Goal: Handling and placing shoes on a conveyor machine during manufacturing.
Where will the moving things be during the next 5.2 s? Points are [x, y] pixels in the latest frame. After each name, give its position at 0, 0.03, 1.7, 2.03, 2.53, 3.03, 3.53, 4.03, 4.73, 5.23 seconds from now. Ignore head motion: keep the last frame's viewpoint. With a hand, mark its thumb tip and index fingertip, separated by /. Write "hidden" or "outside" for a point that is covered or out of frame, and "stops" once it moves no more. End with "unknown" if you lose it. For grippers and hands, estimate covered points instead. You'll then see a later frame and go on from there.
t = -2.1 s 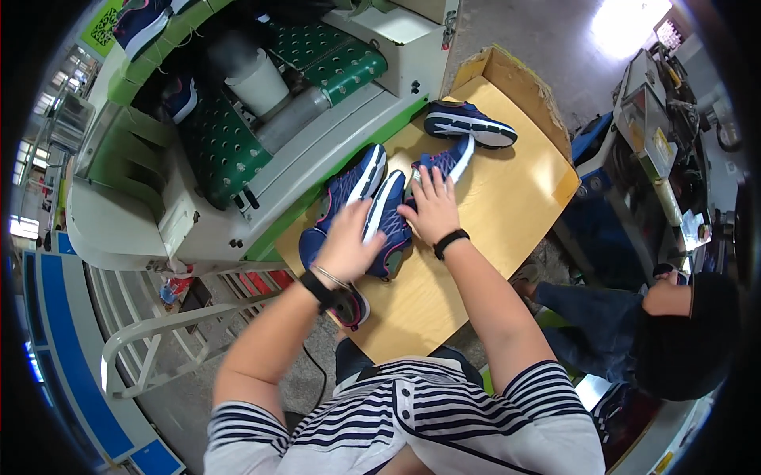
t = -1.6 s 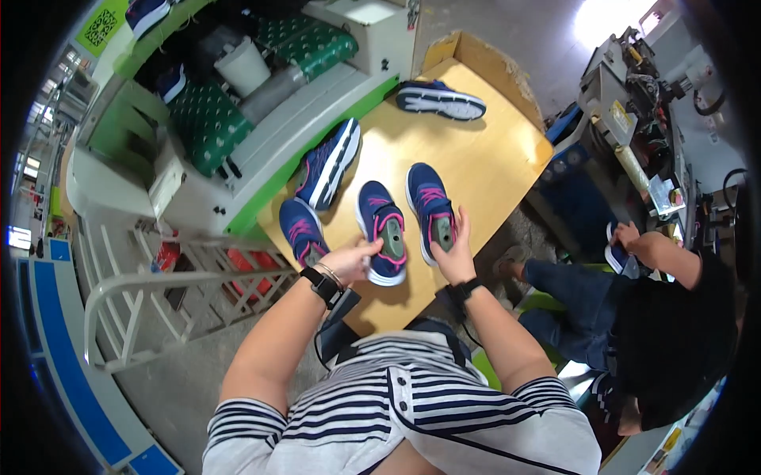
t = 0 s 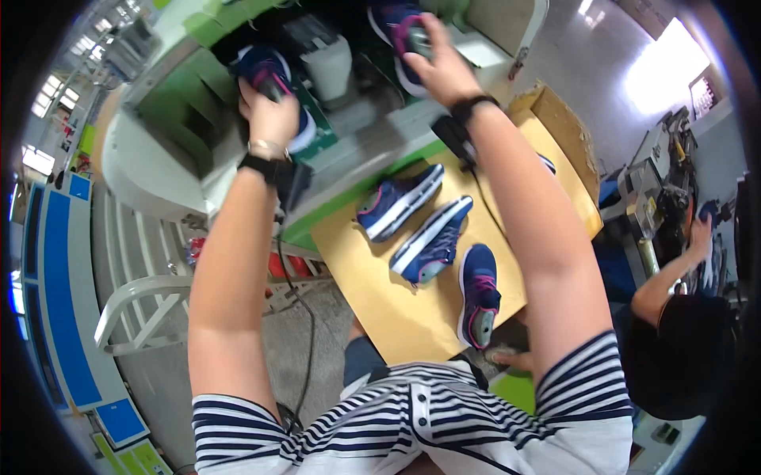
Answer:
navy and pink sneaker: [271, 89] [285, 96] [273, 62] stops
navy and pink sneaker: [402, 42] [403, 39] [389, 30] stops
navy and pink sneaker: [479, 294] [479, 294] [477, 291] [477, 289] [443, 291] stops
navy and pink sneaker: [545, 163] [545, 163] [545, 163] [545, 163] [545, 163] [514, 154] [522, 272] [522, 301] [489, 304] [483, 298]
navy and pink sneaker: [401, 202] [401, 202] [386, 270] [374, 281] [360, 292] [359, 272] stops
left hand: [294, 96]/[248, 80] [293, 87]/[248, 72] [390, 305]/[358, 272] [381, 309]/[348, 281] [355, 299]/[342, 289] [403, 310]/[392, 281] [399, 306]/[389, 278] [401, 300]/[391, 275] [400, 301]/[389, 277] [435, 202]/[429, 155]
right hand: [422, 62]/[442, 26] [411, 59]/[429, 24] [465, 318]/[494, 288] [465, 315]/[495, 284] [436, 328]/[452, 288] [516, 185]/[532, 160] [522, 302]/[525, 280] [482, 311]/[508, 284] [461, 338]/[489, 305] [459, 336]/[490, 300]

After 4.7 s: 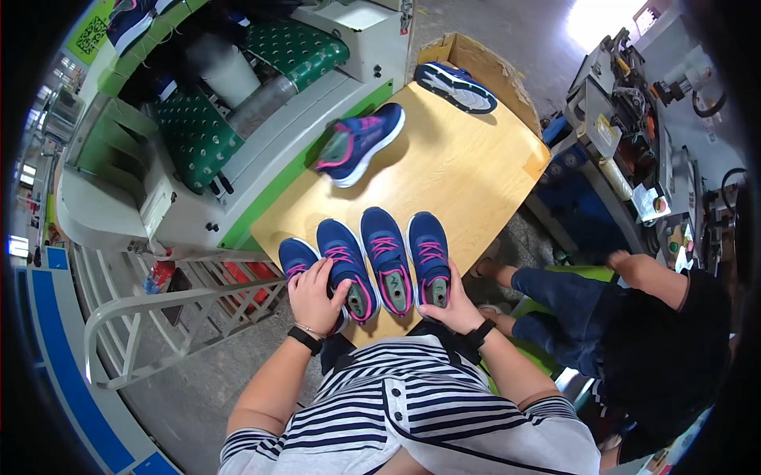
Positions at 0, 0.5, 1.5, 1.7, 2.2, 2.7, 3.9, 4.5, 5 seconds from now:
navy and pink sneaker: [429, 261] [424, 258] [231, 25] [231, 25] [231, 25] [231, 25] [231, 25] [231, 25] hidden
navy and pink sneaker: [300, 264] [300, 264] [300, 264] [300, 264] [300, 264] [300, 264] [195, 140] [169, 114] [169, 114]
navy and pink sneaker: [455, 88] [455, 88] [455, 88] [461, 90] [459, 211] [455, 251] [399, 266] [245, 29] [247, 34]
navy and pink sneaker: [359, 145] [365, 146] [180, 102] [180, 102] [180, 102] [180, 102] [180, 102] [180, 102] hidden
navy and pink sneaker: hidden hidden hidden hidden hidden [362, 179] [362, 179] [362, 179] [387, 217]
left hand: [345, 281]/[328, 260] [360, 173]/[342, 128] [279, 239]/[266, 209] [359, 293]/[339, 260] [355, 285]/[335, 256] [349, 276]/[335, 253] [211, 128]/[177, 122] [362, 290]/[348, 259] [356, 291]/[341, 263]
right hand: [425, 305]/[449, 264] [424, 304]/[447, 258] [427, 58]/[442, 42] [475, 113]/[493, 97] [480, 253]/[494, 234] [478, 290]/[488, 263] [426, 278]/[431, 245] [300, 45]/[322, 11] [426, 195]/[424, 181]

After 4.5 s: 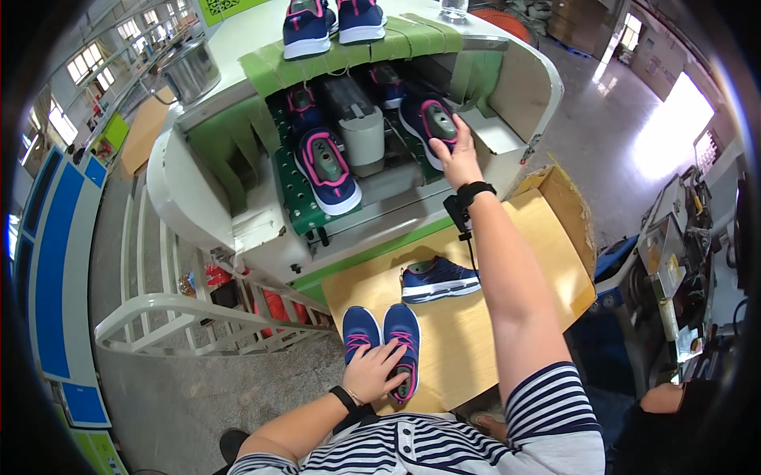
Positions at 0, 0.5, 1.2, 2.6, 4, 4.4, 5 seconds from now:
navy and pink sneaker: [360, 338] [360, 338] [362, 353] [362, 362] stops
navy and pink sneaker: [430, 128] [447, 148] [447, 148] [447, 148] [447, 148] [447, 148] hidden
navy and pink sneaker: [440, 280] [457, 326] [411, 124] stops
navy and pink sneaker: hidden hidden [511, 314] [379, 315] [308, 168] stops
navy and pink sneaker: hidden hidden hidden hidden [476, 226] [462, 248] [462, 260]
left hand: [407, 376]/[405, 347] [401, 375]/[398, 348] [369, 331]/[367, 315] [335, 321]/[383, 314] [397, 371]/[385, 340] [393, 363]/[383, 343] [388, 364]/[379, 352]
right hand: [434, 140]/[461, 114] [485, 310]/[487, 297] [452, 416]/[455, 397] [445, 335]/[483, 312] [410, 172]/[437, 137] [437, 290]/[447, 259] [447, 297]/[461, 273]

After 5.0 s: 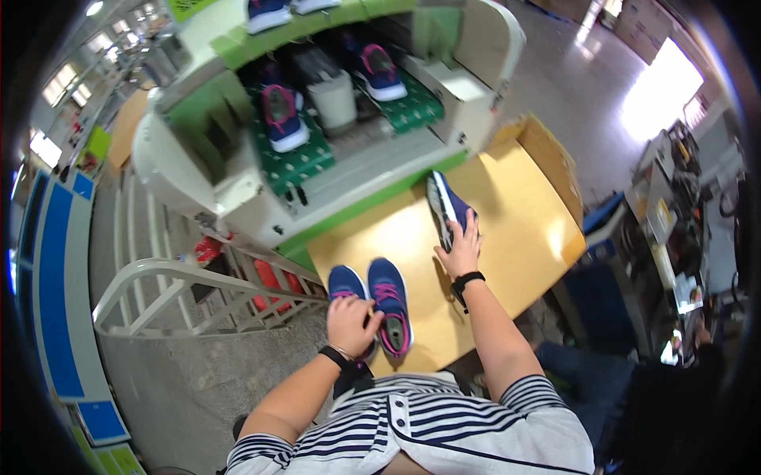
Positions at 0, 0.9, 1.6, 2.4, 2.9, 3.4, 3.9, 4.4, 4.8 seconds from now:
navy and pink sneaker: [389, 306] [389, 306] [389, 306] [350, 312] [356, 308] [365, 308] [390, 320] stops
navy and pink sneaker: [348, 299] [358, 318] [298, 168] [289, 129] stops
navy and pink sneaker: [449, 210] [441, 286] [394, 304] [405, 78] [405, 78] [405, 78] hidden hidden hidden
navy and pink sneaker: hidden hidden hidden [362, 231] [366, 238] [460, 284] [504, 284] [461, 293] [358, 264]
left hand: [381, 315]/[372, 304] [370, 297]/[359, 274] [272, 160]/[321, 157] [344, 311]/[327, 291] [371, 325]/[331, 296] [378, 321]/[341, 288] [365, 331]/[356, 315] [367, 320]/[362, 304] [325, 256]/[371, 249]
right hand: [438, 249]/[450, 224] [444, 306]/[458, 282] [402, 323]/[416, 287] [429, 106]/[462, 82] [408, 244]/[411, 222] [468, 242]/[483, 219] [501, 308]/[538, 285] [456, 320]/[480, 296] [419, 309]/[436, 272]

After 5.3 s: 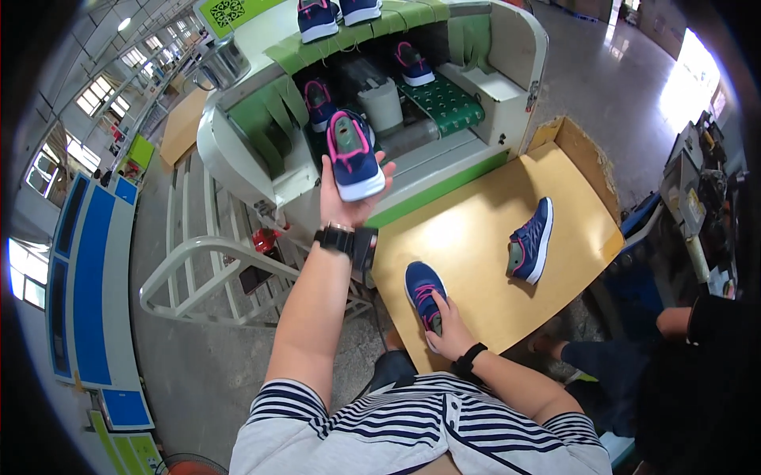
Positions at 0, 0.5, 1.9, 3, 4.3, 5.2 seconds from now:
navy and pink sneaker: [428, 303] [455, 114] [412, 65] stops
navy and pink sneaker: [353, 154] [337, 138] [337, 138] [337, 138] [337, 138] hidden
navy and pink sneaker: [530, 241] [530, 241] [445, 288] [427, 301] [368, 326] [368, 326]
navy and pink sneaker: hidden hidden hidden [526, 244] [526, 244] [476, 255]
navy and pink sneaker: hidden hidden hidden hidden [617, 195] [561, 213]
left hand: [322, 156]/[368, 148] [352, 201]/[382, 201] [410, 332]/[403, 282] [406, 305]/[429, 309] [415, 288]/[416, 263] [485, 284]/[456, 254]
right hand: [429, 335]/[440, 292] [475, 131]/[493, 98] [452, 310]/[470, 283] [388, 452]/[389, 450] [492, 400]/[494, 398] [557, 244]/[576, 220]

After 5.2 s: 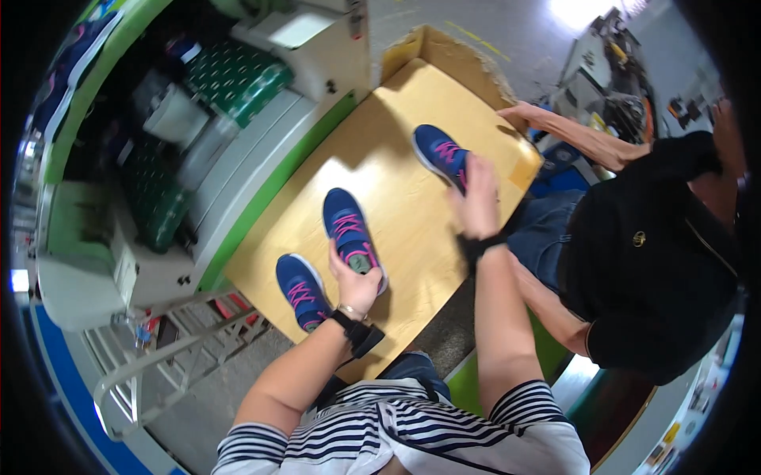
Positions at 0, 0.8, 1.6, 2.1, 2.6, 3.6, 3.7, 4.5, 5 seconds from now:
navy and pink sneaker: [352, 237] [150, 173] [140, 145] [140, 145] [140, 145] hidden hidden hidden hidden
navy and pink sneaker: [444, 158] [209, 62] [204, 56] [204, 56] [204, 56] hidden hidden hidden hidden
navy and pink sneaker: [43, 124] [43, 124] [43, 124] [43, 124] [43, 124] [61, 92] [51, 115] [134, 166] [134, 166]
navy and pink sneaker: [71, 69] [71, 69] [71, 69] [71, 69] [71, 69] [105, 22] outside [199, 66] [199, 66]
left hand: [374, 267]/[330, 243] [144, 166]/[134, 170] [277, 368]/[294, 367] [284, 358]/[279, 352] [275, 354]/[291, 358] [62, 88]/[61, 88] [49, 127]/[49, 118] [257, 314]/[218, 292] [342, 405]/[345, 406]
right hand: [451, 192]/[470, 157] [214, 67]/[214, 40] [380, 351]/[367, 313] [372, 351]/[355, 313] [381, 348]/[367, 316] [104, 27]/outside outside [331, 226]/[312, 193] [401, 286]/[380, 256]

